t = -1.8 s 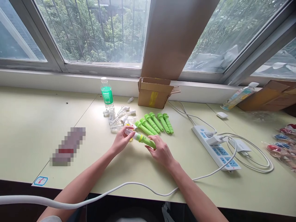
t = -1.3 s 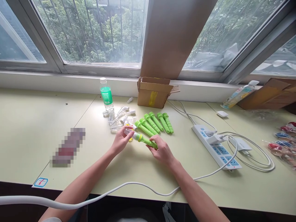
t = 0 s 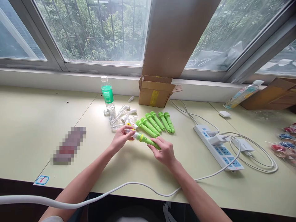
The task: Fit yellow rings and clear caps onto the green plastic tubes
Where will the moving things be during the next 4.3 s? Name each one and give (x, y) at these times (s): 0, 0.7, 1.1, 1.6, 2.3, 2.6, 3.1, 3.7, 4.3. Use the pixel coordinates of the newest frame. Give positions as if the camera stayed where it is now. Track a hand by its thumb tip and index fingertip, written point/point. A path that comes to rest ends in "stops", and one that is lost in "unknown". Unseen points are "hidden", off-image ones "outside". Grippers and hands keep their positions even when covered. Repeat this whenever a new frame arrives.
green plastic tube: (149, 141) (144, 144) (145, 148) (145, 144) (142, 151) (143, 147) (143, 150) (142, 148) (143, 144)
clear plastic cap: (132, 133) (129, 140) (128, 140) (129, 140) (129, 143) (129, 141) (129, 142) (128, 141) (130, 140)
left hand: (136, 131)/(134, 130) (132, 127)/(132, 131) (133, 129)/(131, 132) (132, 127)/(133, 133) (133, 134)/(133, 130) (130, 127)/(131, 130) (132, 131)/(131, 129) (132, 128)/(131, 129) (131, 128)/(131, 128)
right hand: (150, 145)/(150, 142) (147, 147)/(145, 144) (144, 151)/(143, 148) (147, 147)/(144, 143) (141, 151)/(148, 159) (143, 149)/(142, 146) (141, 151)/(144, 160) (142, 150)/(142, 146) (143, 147)/(142, 142)

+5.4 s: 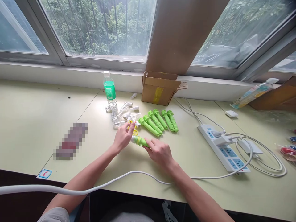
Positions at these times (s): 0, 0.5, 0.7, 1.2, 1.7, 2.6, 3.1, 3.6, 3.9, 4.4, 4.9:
green plastic tube: (146, 143) (145, 148) (145, 149) (156, 133) (185, 130) (181, 132) (187, 136) stops
clear plastic cap: (131, 138) (131, 140) (133, 142) (143, 122) (180, 117) (176, 118) (180, 118) stops
green plastic tube: (173, 121) (173, 121) (173, 121) (173, 121) (173, 121) (173, 121) (171, 119) (178, 110) (168, 115) (149, 127) (145, 132)
yellow plastic ring: hidden hidden hidden hidden hidden hidden hidden (131, 127) (131, 129) (135, 123) (134, 128)
left hand: (135, 125)/(135, 130) (136, 129)/(136, 129) (135, 133)/(137, 131) (133, 128)/(130, 120) (133, 130)/(133, 127) (126, 128)/(130, 127) (131, 128)/(133, 128) (133, 127)/(135, 125) (136, 130)/(135, 123) (135, 121)/(135, 120) (135, 126)/(134, 125)
right hand: (144, 146)/(145, 141) (143, 151)/(143, 151) (143, 153)/(145, 158) (157, 138)/(156, 131) (183, 133)/(186, 131) (176, 126)/(178, 123) (172, 124)/(174, 125) (182, 120)/(185, 114) (169, 123)/(172, 115) (154, 132)/(153, 128) (151, 136)/(148, 132)

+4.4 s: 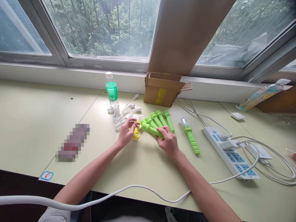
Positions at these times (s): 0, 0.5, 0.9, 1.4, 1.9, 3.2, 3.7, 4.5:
green plastic tube: (152, 130) (148, 135) (150, 134) stops
yellow plastic ring: (138, 125) (137, 130) (138, 130) (139, 130) stops
left hand: (138, 123)/(137, 122) (138, 128)/(137, 127) (141, 133)/(141, 129) (142, 134)/(139, 132) (143, 134)/(138, 134) stops
right hand: (157, 134)/(156, 130) (154, 139)/(151, 134) (155, 138)/(150, 131) (158, 136)/(151, 131) (153, 138)/(150, 132) stops

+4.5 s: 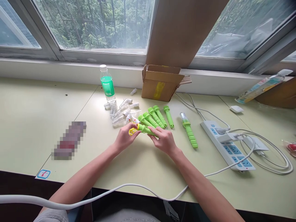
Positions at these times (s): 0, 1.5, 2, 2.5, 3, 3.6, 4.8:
right hand: (150, 134)/(148, 128) (147, 136)/(145, 142) (144, 140)/(144, 135) (148, 135)/(146, 140) (145, 138)/(145, 132) (144, 140)/(145, 134) (146, 137)/(146, 137)

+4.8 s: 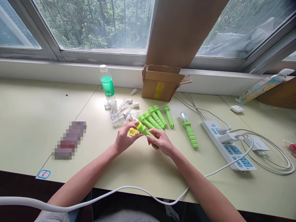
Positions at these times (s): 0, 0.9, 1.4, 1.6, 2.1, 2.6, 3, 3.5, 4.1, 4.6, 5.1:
right hand: (147, 137)/(146, 137) (148, 136)/(149, 143) (147, 138)/(147, 137) (148, 136)/(148, 142) (148, 137)/(149, 136) stops

